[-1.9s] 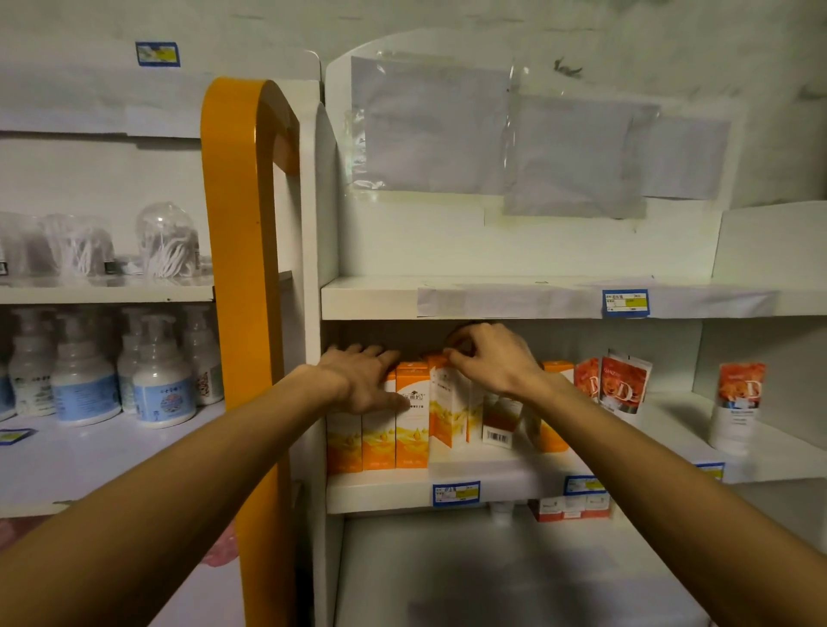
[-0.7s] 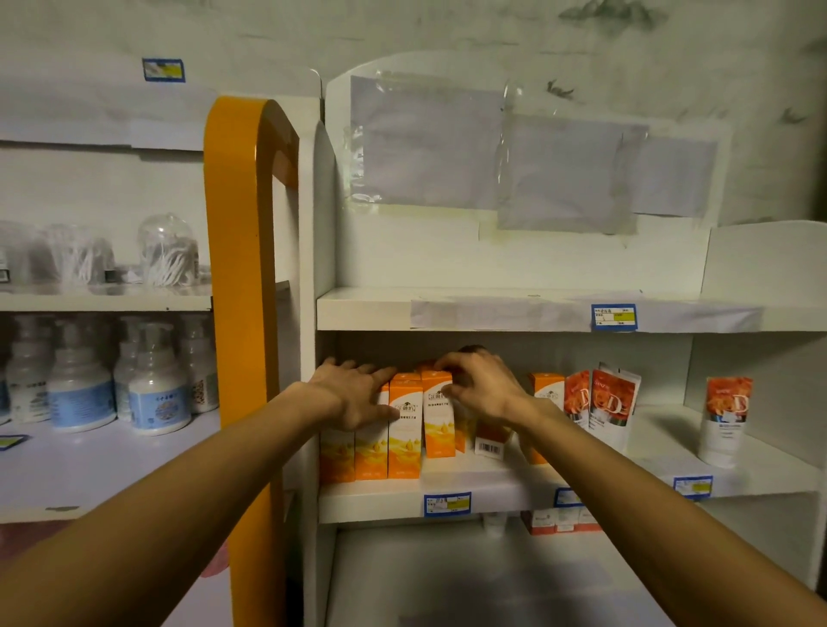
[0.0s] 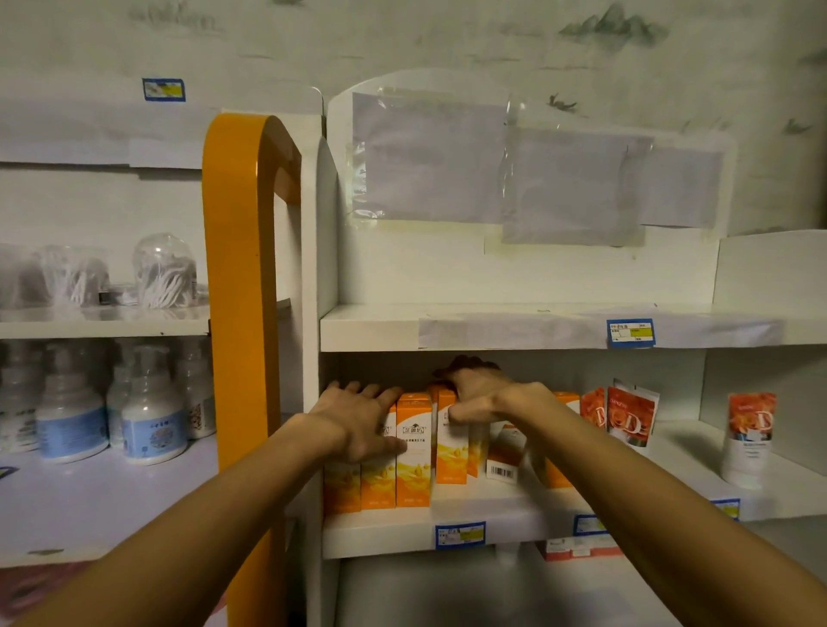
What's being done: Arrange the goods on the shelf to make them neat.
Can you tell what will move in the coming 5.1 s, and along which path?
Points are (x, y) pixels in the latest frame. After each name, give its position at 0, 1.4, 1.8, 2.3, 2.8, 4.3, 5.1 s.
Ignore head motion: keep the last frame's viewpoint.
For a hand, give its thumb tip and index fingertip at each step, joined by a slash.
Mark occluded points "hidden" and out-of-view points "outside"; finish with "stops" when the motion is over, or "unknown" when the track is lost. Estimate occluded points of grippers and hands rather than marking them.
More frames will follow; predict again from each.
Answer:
orange and white carton: (477, 442) (477, 442) (477, 442) (477, 442) (477, 442) (485, 438) (495, 438)
left hand: (407, 444)/(402, 384) (414, 426)/(400, 390) (413, 426)/(400, 388) (414, 426)/(401, 388) (413, 426)/(401, 388) (454, 426)/(443, 396) (453, 434)/(443, 396)
right hand: (450, 423)/(441, 400) (451, 431)/(444, 385) (449, 435)/(440, 387) (435, 428)/(437, 385) (441, 426)/(440, 394) (481, 414)/(471, 386) (534, 434)/(534, 397)

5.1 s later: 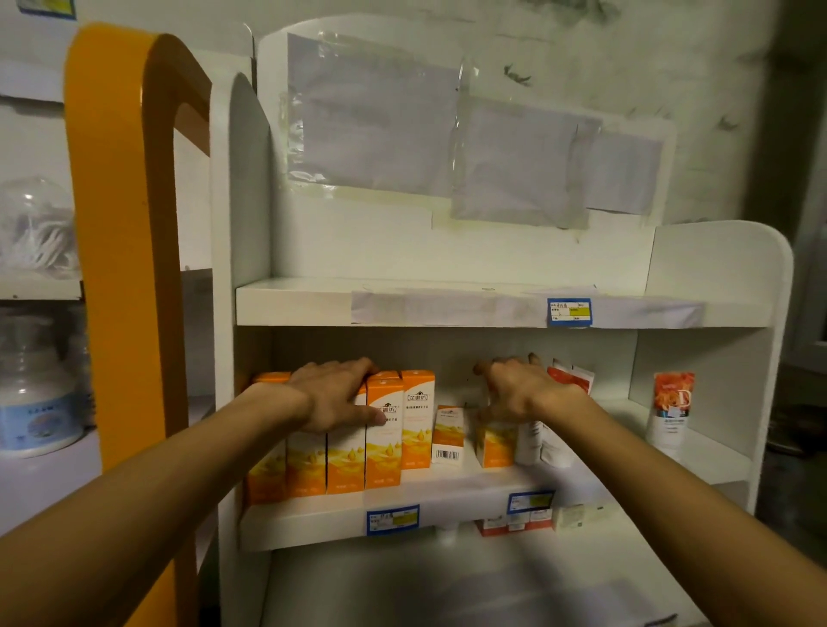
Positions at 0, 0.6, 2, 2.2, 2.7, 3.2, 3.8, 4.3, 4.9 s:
orange and white carton: (448, 436) (448, 436) (455, 436) (459, 432) (458, 443) (461, 411) (429, 430) (422, 432) (420, 433)
left hand: (389, 415)/(381, 376) (386, 420)/(381, 377) (386, 419)/(380, 379) (386, 419)/(379, 377) (385, 421)/(379, 378) (385, 421)/(380, 377) (384, 421)/(380, 378) (425, 398)/(404, 361) (412, 407)/(402, 382)
right hand: (473, 414)/(475, 377) (472, 412)/(470, 369) (432, 452)/(459, 443) (446, 441)/(465, 436) (449, 451)/(466, 453) (451, 450)/(486, 422) (409, 449)/(417, 431) (428, 429)/(418, 416) (422, 426)/(416, 415)

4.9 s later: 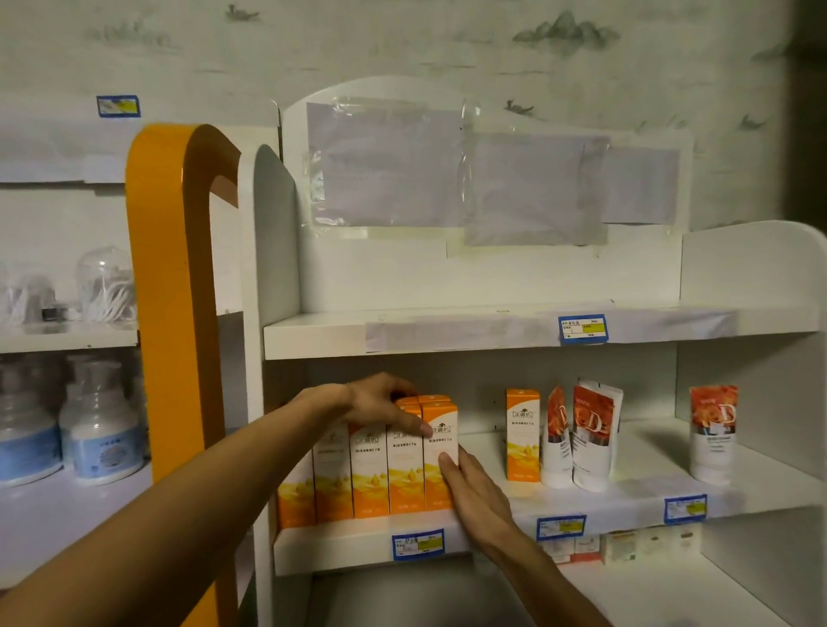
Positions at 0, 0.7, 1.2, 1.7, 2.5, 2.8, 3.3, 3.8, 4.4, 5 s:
orange and white carton: (523, 436) (523, 436) (523, 436) (521, 435) (460, 430) (496, 426) stops
white tube with orange rose print: (557, 437) (557, 437) (557, 437) (557, 437) (557, 437) (557, 437) (555, 438) (561, 436) (560, 426) (576, 416)
white tube with orange rose print: (592, 438) (592, 438) (592, 438) (592, 438) (592, 438) (592, 438) (591, 445) (593, 445) (592, 444) (615, 431)
left hand: (430, 431)/(422, 407) (430, 432)/(424, 400) (434, 430)/(426, 396) (431, 434)/(423, 400) (379, 409)/(354, 390) (374, 462)/(363, 415) (429, 426)/(412, 361) (565, 539)/(537, 462) (562, 559)/(515, 473) (568, 568)/(516, 474)
right hand: (443, 449)/(439, 439) (436, 459)/(437, 443) (480, 449)/(479, 421) (515, 417)/(513, 367) (469, 418)/(457, 397) (503, 400)/(485, 369) (534, 423)/(541, 387) (543, 434)/(544, 382) (565, 423)/(558, 393) (585, 406)/(569, 382)

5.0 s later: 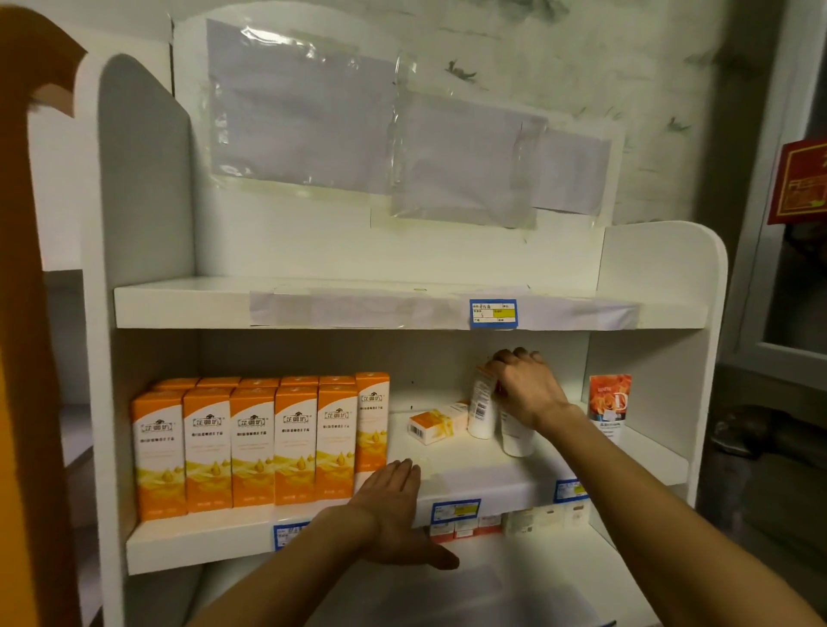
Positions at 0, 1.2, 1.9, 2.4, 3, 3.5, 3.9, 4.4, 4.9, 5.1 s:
orange and white carton: (435, 424) (440, 431) (441, 427) (447, 440) (396, 439) (378, 439) stops
left hand: (455, 551)/(420, 457) (452, 549)/(416, 449) (450, 545)/(411, 450) (448, 525)/(428, 453) (364, 415)/(359, 352) (384, 413)/(362, 353) (380, 411)/(367, 386) (374, 411)/(369, 387) (361, 432)/(369, 380) (360, 431)/(368, 380)
right hand: (495, 390)/(483, 365) (426, 448)/(427, 425) (433, 433)/(457, 416) (452, 448)/(472, 422) (396, 469)/(403, 433) (370, 465)/(374, 425) (366, 466)/(367, 439) (377, 458)/(374, 432) (368, 451)/(375, 428) (368, 451)/(378, 427)

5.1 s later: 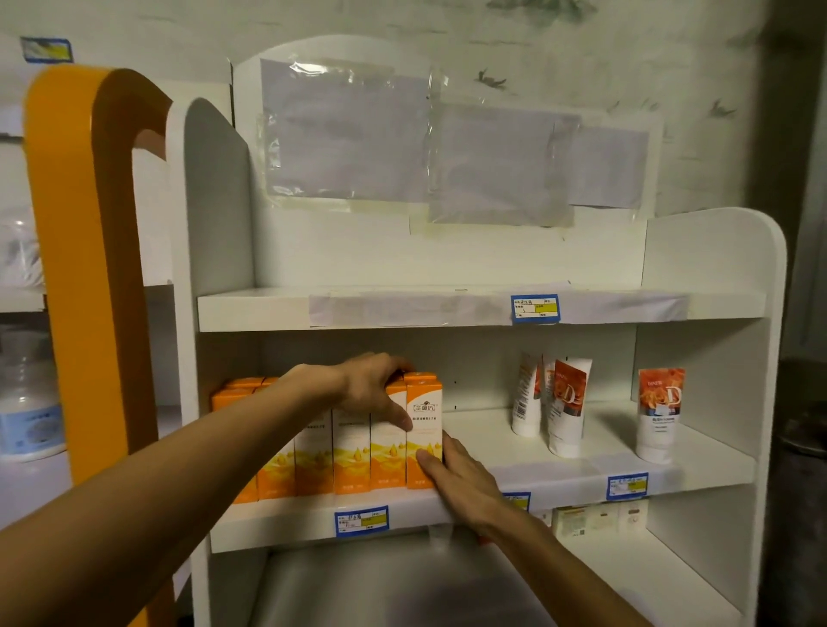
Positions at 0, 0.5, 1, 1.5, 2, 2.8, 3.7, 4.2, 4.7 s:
white tube with orange rose print: (527, 394) (527, 394) (527, 394) (527, 394) (527, 394) (530, 397) (518, 411) (506, 417) (508, 422)
white tube with orange rose print: (566, 408) (566, 408) (566, 408) (566, 408) (566, 408) (568, 405) (569, 408) (569, 403) (552, 419)
left hand: (410, 425)/(415, 377) (410, 421)/(412, 379) (409, 421)/(409, 379) (408, 419)/(407, 375) (426, 427)/(409, 379) (544, 441)/(516, 413) (538, 433)/(537, 430) (527, 436)/(513, 420) (545, 443)/(523, 422)
right hand: (419, 444)/(426, 423) (415, 449)/(422, 431) (421, 442)/(422, 428) (420, 448)/(425, 430) (415, 450)/(424, 418) (551, 428)/(582, 416) (560, 424)/(568, 414) (569, 431)/(562, 415) (592, 427)/(589, 408)

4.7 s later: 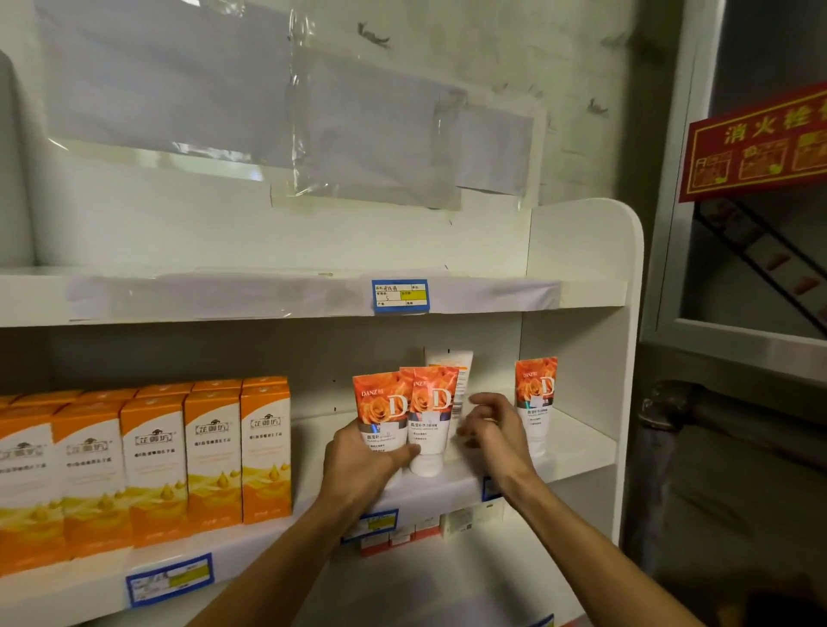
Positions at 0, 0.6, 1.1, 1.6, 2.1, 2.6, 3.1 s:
white tube with orange rose print: (454, 385) (458, 392) (467, 408) (477, 409) (489, 407) stops
left hand: (418, 448)/(397, 425) (415, 448)/(393, 423) (413, 446)/(392, 423) (413, 446)/(392, 424) (415, 449)/(393, 426) (414, 453)/(389, 427) (403, 439)/(386, 420)
right hand: (469, 425)/(467, 403) (445, 404)/(463, 403) (447, 435)/(467, 428) (453, 436)/(478, 432) (459, 439)/(487, 424) (409, 452)/(452, 413) (418, 453)/(444, 422)

